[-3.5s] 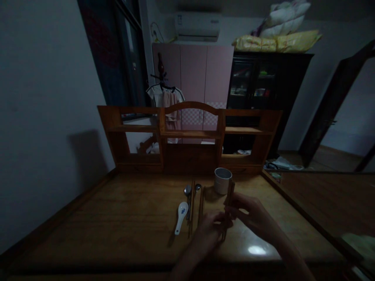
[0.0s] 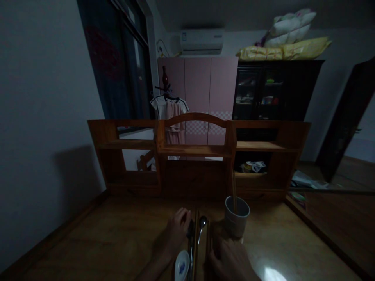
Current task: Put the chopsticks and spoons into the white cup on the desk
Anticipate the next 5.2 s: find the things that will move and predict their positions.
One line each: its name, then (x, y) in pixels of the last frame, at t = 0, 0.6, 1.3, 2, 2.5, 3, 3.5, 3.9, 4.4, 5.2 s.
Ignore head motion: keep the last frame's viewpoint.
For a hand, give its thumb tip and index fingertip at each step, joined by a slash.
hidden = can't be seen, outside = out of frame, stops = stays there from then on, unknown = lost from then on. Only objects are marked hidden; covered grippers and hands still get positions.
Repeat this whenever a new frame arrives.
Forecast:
light wooden chopstick: (195, 246) (194, 249) (189, 240) (188, 222) (205, 223) (213, 220) (218, 224) (217, 224) (219, 227) (220, 226)
light wooden chopstick: (212, 238) (215, 242) (219, 263) (219, 248) (225, 222) (220, 220) (220, 222) stops
left hand: (190, 212)/(191, 220) (200, 230)/(197, 222) (197, 226)/(194, 227) (187, 206)/(193, 208) (213, 235)/(212, 233) (218, 246)/(219, 243) (223, 258)/(223, 253) (221, 264)/(226, 261) (225, 266)/(227, 263) (223, 264)/(228, 259)
right hand: (215, 249)/(217, 254) (214, 261)/(218, 257) (219, 248)/(222, 256) (216, 237)/(219, 245) (229, 233)/(229, 226) (225, 238)/(225, 229) (226, 239)/(225, 230) (226, 241)/(223, 234) (226, 243)/(224, 236) (224, 243)/(224, 245)

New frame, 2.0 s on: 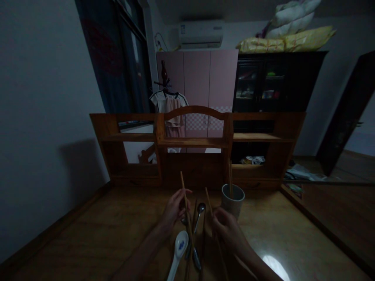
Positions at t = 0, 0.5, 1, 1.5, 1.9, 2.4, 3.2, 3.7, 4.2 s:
light wooden chopstick: (187, 208) (202, 208) (210, 206) (214, 209) (213, 209) (215, 211) stops
light wooden chopstick: (216, 231) (221, 208) stops
left hand: (185, 190)/(191, 193) (208, 213)/(207, 212) (212, 223)/(214, 221) (216, 233)/(217, 229) (215, 238)/(220, 236) (218, 239)/(220, 238) (216, 238)/(222, 235) (216, 237)/(224, 234) (215, 237)/(224, 231)
right hand: (212, 216)/(214, 223) (222, 211)/(223, 206) (219, 215)/(219, 208) (219, 216)/(218, 209) (219, 218)/(217, 213) (219, 220)/(217, 214) (218, 220)/(218, 221) stops

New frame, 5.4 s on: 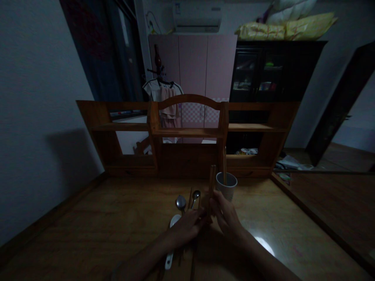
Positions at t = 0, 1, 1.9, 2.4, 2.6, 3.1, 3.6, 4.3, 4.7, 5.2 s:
left hand: (211, 218)/(215, 216) (211, 219)/(214, 218) (211, 218)/(216, 217) (211, 217)/(215, 216) (211, 215)/(215, 217) (211, 217)/(211, 222) stops
right hand: (213, 203)/(208, 197) (212, 204)/(208, 199) (211, 205)/(206, 199) (210, 205)/(207, 201) (212, 204)/(206, 198) (215, 203)/(212, 188) (215, 204)/(212, 190) (217, 204)/(214, 190) (218, 199)/(213, 192) (213, 187)/(212, 189)

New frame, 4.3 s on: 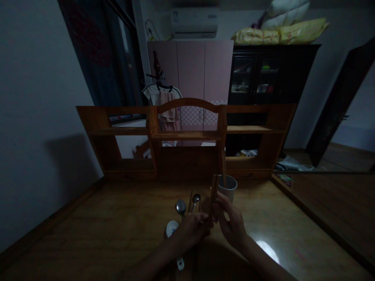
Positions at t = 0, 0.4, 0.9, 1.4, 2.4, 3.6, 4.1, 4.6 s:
light wooden chopstick: (212, 201) (214, 201) (211, 201) (236, 151) (226, 174) stops
light wooden chopstick: (214, 201) (217, 201) (214, 201) (239, 152) (228, 174) stops
left hand: (212, 220)/(214, 229) (212, 222)/(215, 228) (212, 222)/(214, 227) (209, 223)/(211, 216) (205, 222)/(207, 222) (204, 218)/(207, 220) (204, 219)/(206, 221) (200, 211)/(203, 215)
right hand: (217, 208)/(213, 193) (217, 203)/(213, 195) (212, 190)/(211, 192) (235, 150)/(235, 150) (227, 165)/(231, 167) (228, 169)/(231, 169) (228, 172)/(230, 171) (232, 162)/(238, 169)

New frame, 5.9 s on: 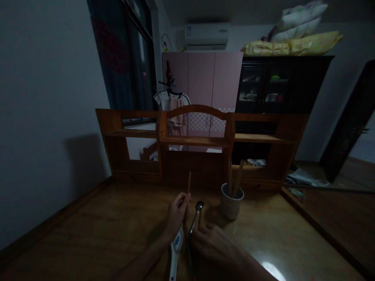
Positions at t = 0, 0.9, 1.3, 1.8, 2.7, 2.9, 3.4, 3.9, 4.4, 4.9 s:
dark brown chopstick: (188, 201) (183, 189) (201, 204) (208, 204) (193, 206) (192, 209) (198, 201) (198, 202) (190, 195) (205, 203)
dark brown chopstick: (198, 233) (211, 208) (216, 205) (213, 205) (216, 203) (216, 204) (216, 203) (215, 204) stops
left hand: (191, 196)/(191, 199) (189, 201)/(190, 197) (205, 209)/(205, 215) (209, 219)/(210, 218) (196, 203)/(198, 197) (194, 205)/(198, 195) (194, 211)/(199, 192) (198, 211)/(199, 193) (195, 200)/(187, 183) (205, 217)/(205, 201)
right hand: (198, 246)/(194, 244) (213, 215)/(209, 210) (217, 210)/(214, 199) (214, 213)/(211, 200) (217, 207)/(215, 197) (217, 208)/(215, 198) (216, 209)/(214, 198) (216, 210)/(214, 198) (216, 210)/(214, 198) (214, 212)/(211, 200)

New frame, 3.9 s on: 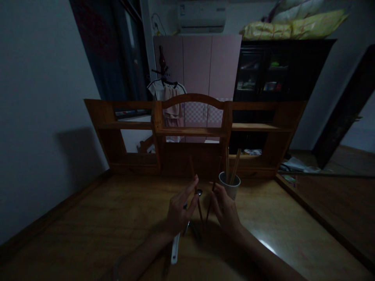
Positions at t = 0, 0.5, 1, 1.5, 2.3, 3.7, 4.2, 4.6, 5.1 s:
dark brown chopstick: (196, 190) (188, 183) (203, 190) (208, 193) stops
left hand: (197, 198)/(197, 181) (193, 188)/(185, 173) (203, 203)/(203, 189) (207, 210)/(211, 203) (208, 209)/(211, 204) (207, 210)/(209, 208) (207, 210)/(210, 205) stops
right hand: (213, 196)/(212, 185) (213, 196)/(211, 185) (212, 199)/(208, 188) (212, 200)/(207, 191) (212, 199)/(207, 189) (210, 200)/(205, 192) stops

